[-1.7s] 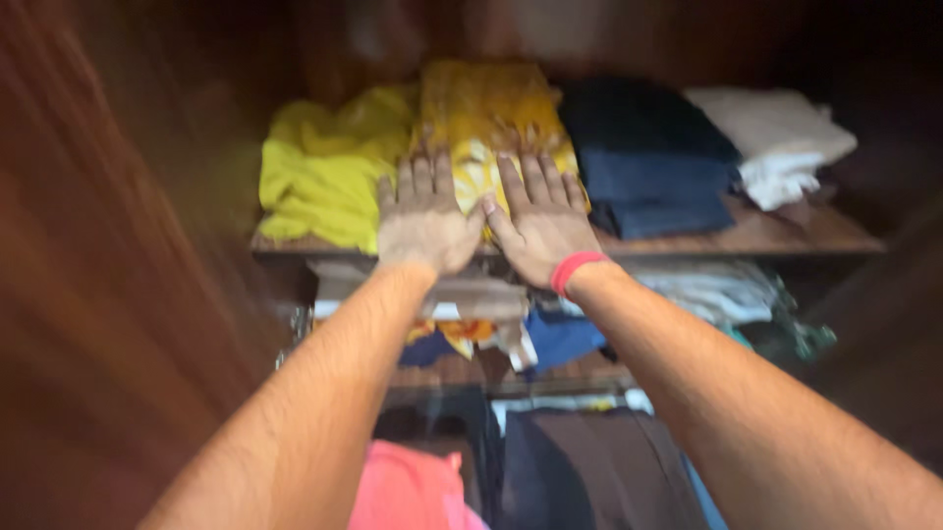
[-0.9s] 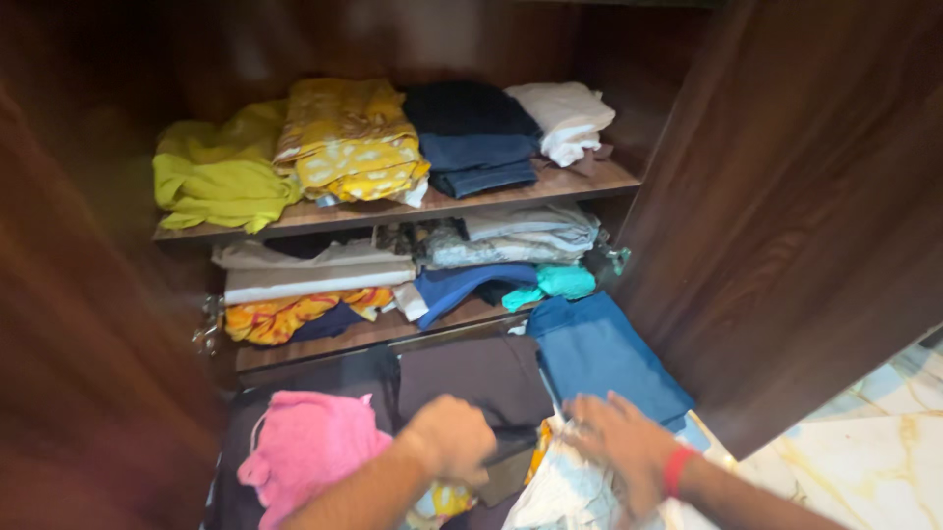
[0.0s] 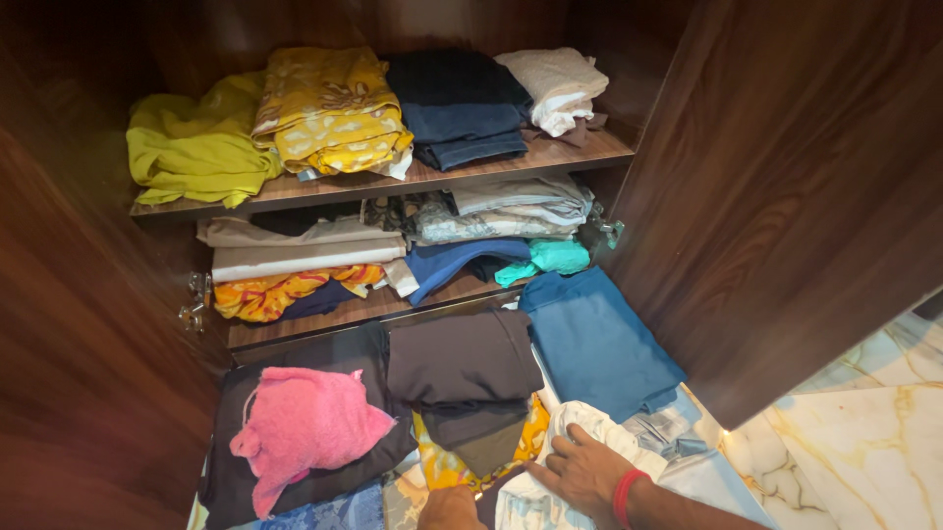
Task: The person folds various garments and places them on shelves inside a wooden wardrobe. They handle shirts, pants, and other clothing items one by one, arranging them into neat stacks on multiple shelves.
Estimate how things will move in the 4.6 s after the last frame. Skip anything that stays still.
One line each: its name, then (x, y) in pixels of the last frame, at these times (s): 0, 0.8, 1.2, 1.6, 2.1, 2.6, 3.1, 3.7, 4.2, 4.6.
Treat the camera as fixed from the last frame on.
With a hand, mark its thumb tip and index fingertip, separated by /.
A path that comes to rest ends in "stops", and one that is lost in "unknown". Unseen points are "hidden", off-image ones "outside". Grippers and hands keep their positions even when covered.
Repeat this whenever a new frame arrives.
maroon garment with white stripe: (492, 503) (483, 345) (427, 222) (228, 76) (234, 138) (200, 105) stops
pink cloth: (306, 427) (306, 427) (306, 427) (306, 427) (306, 427) (306, 427) (306, 427) (306, 427) (306, 427) (305, 407)
left hand: (477, 518)/(465, 491) (458, 327)/(453, 269) (392, 216)/(379, 193) (173, 61)/(160, 46) (216, 76)/(216, 47) (243, 98)/(235, 76) (251, 105)/(237, 79) (290, 239)/(235, 174) (326, 408)/(302, 362) (332, 419)/(303, 379)
right hand: (592, 508)/(530, 458) (517, 458)/(497, 434) (462, 228)/(459, 188) (264, 83)/(269, 49) (237, 132)/(247, 147) (281, 97)/(285, 70) (291, 105)/(304, 78) (364, 286)/(355, 214) (507, 410)/(476, 347) (546, 416)/(515, 357)

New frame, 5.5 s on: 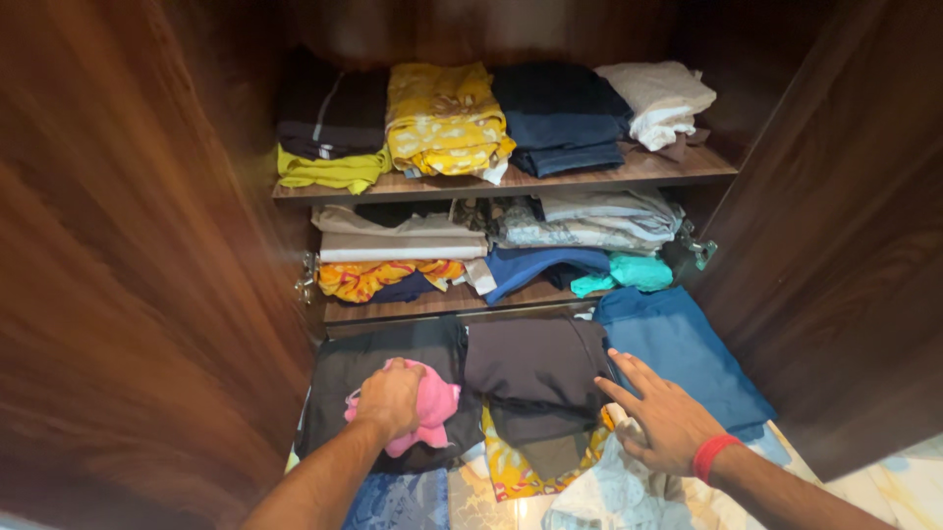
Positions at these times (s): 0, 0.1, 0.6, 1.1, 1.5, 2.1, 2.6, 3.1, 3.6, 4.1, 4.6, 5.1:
pink cloth: (415, 403) (417, 390) (421, 190) (376, 60) (298, 57) (309, 62) (315, 71) stops
blue patterned garment: (401, 502) (401, 502) (401, 502) (401, 502) (401, 502) (401, 502) (401, 502) (401, 502) (401, 502) (412, 512) (470, 375) (526, 242)
left hand: (409, 428)/(419, 377) (419, 408)/(426, 360) (434, 215)/(419, 152) (348, 106)/(314, 82) (359, 142)/(315, 94) (351, 138)/(316, 97) (350, 149)/(309, 118) (399, 275)/(343, 207) (387, 489)/(381, 472) (404, 529)/outside (449, 372)/(457, 359) (503, 259)/(504, 215)
right hand: (630, 441)/(597, 376) (623, 434)/(594, 370) (429, 239)/(437, 120) (380, 86)/(410, 46) (308, 68)/(310, 48) (298, 89)/(292, 56) (313, 116)/(319, 72) (391, 274)/(400, 200) (463, 460)/(464, 430) (434, 512)/(440, 499) (523, 366)/(497, 343) (565, 248)/(549, 230)

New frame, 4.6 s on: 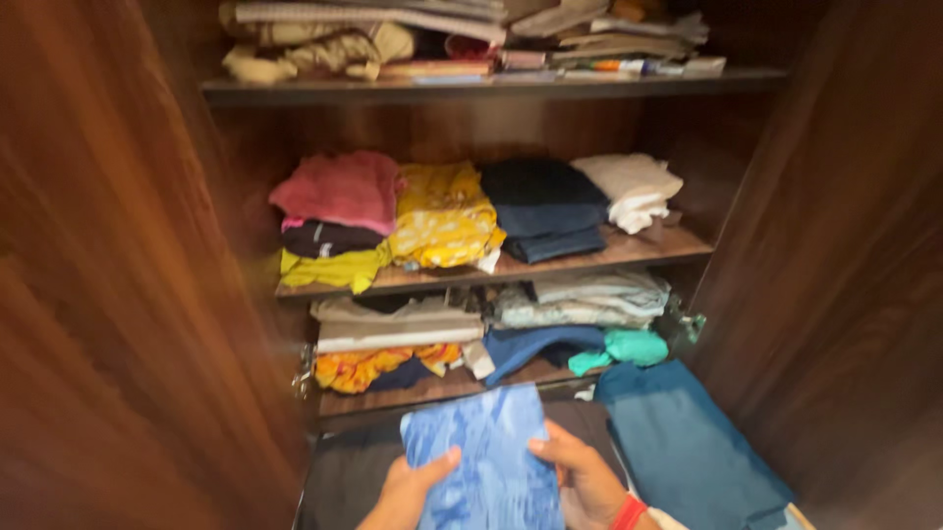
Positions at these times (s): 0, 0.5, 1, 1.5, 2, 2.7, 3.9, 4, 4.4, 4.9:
blue patterned garment: (480, 459) (527, 332) (454, 177) (424, 148) (435, 157) (444, 170) stops
left hand: (457, 456)/(464, 441) (506, 345)/(504, 302) (429, 200)/(427, 179) (427, 169)/(402, 169) (415, 165)/(405, 161) (462, 202)/(461, 171) (464, 310)/(425, 251) (471, 348)/(432, 283) (512, 458)/(503, 415) outside
right hand: (530, 447)/(504, 424) (562, 330)/(546, 313) (499, 192)/(486, 158) (442, 233)/(440, 206) (441, 252)/(441, 215) (457, 209)/(466, 208) (456, 333)/(487, 262) (478, 361)/(506, 289) (647, 503)/(635, 438) outside

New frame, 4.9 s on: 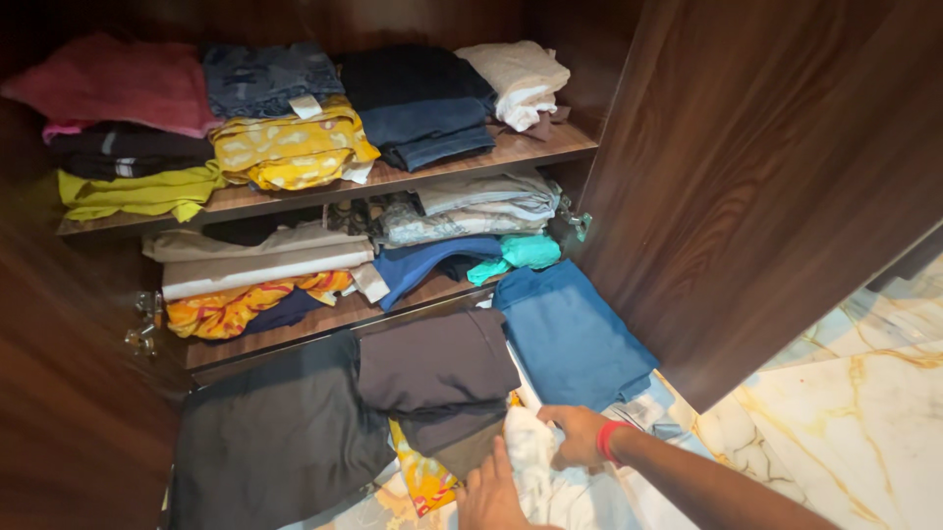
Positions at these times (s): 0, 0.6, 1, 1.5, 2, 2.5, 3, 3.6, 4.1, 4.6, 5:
white shirt: (557, 471) (477, 336) (365, 242) (123, 50) (156, 89) (168, 94) (158, 74) stops
left hand: (548, 524)/(498, 441) (465, 338)/(458, 304) (308, 190)/(338, 190) outside (159, 89)/(108, 25) (157, 85)/(113, 41) (176, 151)/(128, 101) (370, 321)/(336, 298) (387, 395)/(362, 376) (390, 378)/(349, 378) (384, 367)/(351, 358)
right hand: (555, 467)/(538, 435) (543, 286)/(510, 273) (398, 232)/(393, 202) outside (129, 76)/(128, 26) (137, 88)/(168, 53) (258, 178)/(272, 126) (457, 323)/(480, 284) (483, 340)/(493, 350) (466, 376)/(472, 353) (479, 354)/(479, 338)

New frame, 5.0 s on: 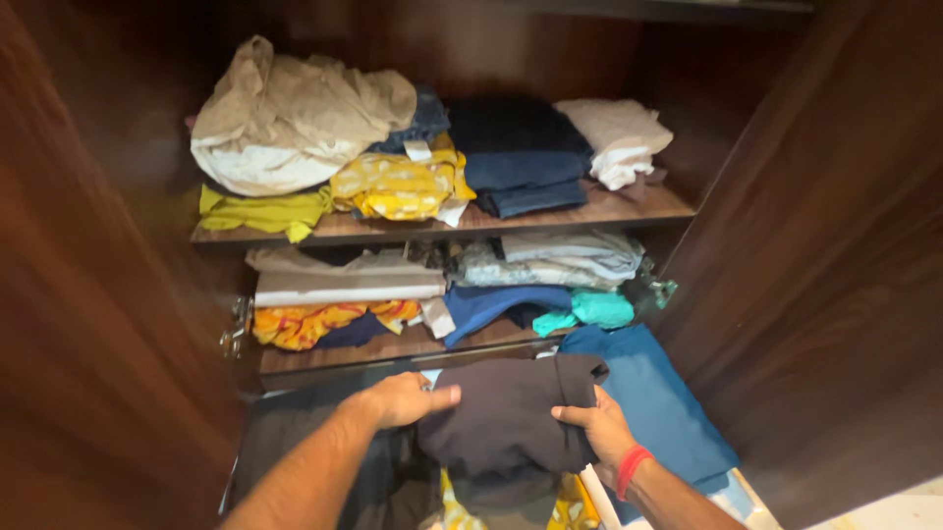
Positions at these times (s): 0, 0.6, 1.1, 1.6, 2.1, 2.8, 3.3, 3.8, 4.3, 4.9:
dark grey-brown folded trousers: (510, 417) (508, 420) (486, 373) (593, 157) (652, 61) (638, 99) (616, 114) (657, 78) stops
olive brown garment: (513, 501) (513, 501) (513, 501) (513, 501) (513, 501) (513, 501) (513, 501) (513, 501) (513, 501) (498, 386)
left hand: (455, 403)/(421, 383) (476, 402)/(466, 385) (398, 309)/(433, 322) (455, 148)/(539, 153) (624, 20)/(592, 24) (629, 98)/(619, 63) (615, 95)/(601, 48) (596, 159)/(589, 96) (533, 304)/(550, 241) (494, 414)/(462, 395)
right hand: (556, 411)/(556, 392) (552, 401)/(540, 411) (548, 351)/(525, 356) (667, 181)/(630, 165) (676, 52)/(667, 59) (612, 65)/(598, 53) (600, 77)/(613, 53) (611, 131)/(645, 95) (539, 320)/(561, 266) (526, 415)/(540, 426)

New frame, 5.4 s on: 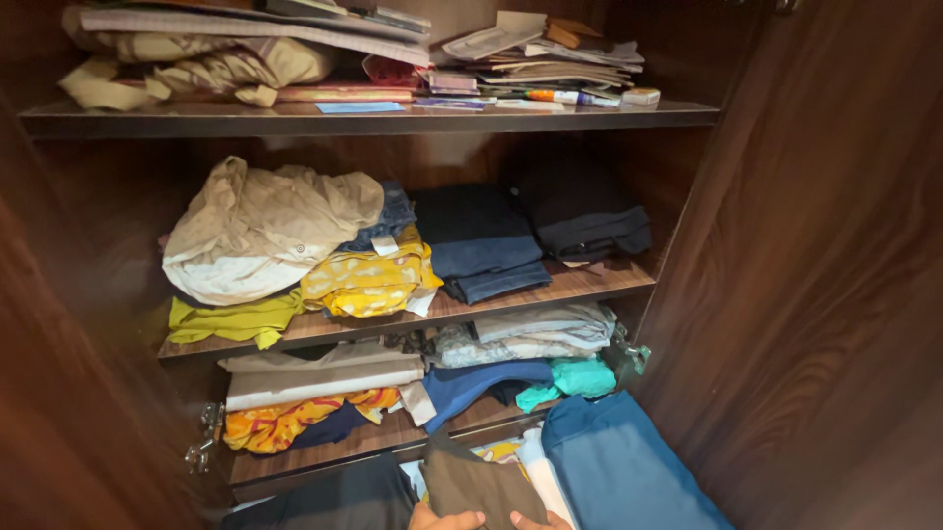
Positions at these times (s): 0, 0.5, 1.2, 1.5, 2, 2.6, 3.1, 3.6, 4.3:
olive brown garment: (479, 486) (531, 410) (485, 209) (478, 227) (475, 235) (467, 211) stops
black folded garment: (327, 503) (327, 503) (327, 503) (327, 503) (327, 503) (327, 503) (327, 503) outside outside
left hand: (483, 520)/(486, 479) (515, 451)/(502, 395) (456, 169)/(458, 186) (456, 183)/(435, 164) (468, 198)/(463, 184) (471, 323)/(436, 256) (341, 493)/(333, 428) outside/(229, 529) (297, 529)/(240, 521)
right hand: (515, 482)/(503, 484) (578, 421)/(547, 407) (513, 167)/(507, 163) (494, 178)/(506, 150) (479, 198)/(472, 191) (490, 318)/(520, 268) (479, 493)/(492, 450) outside outside

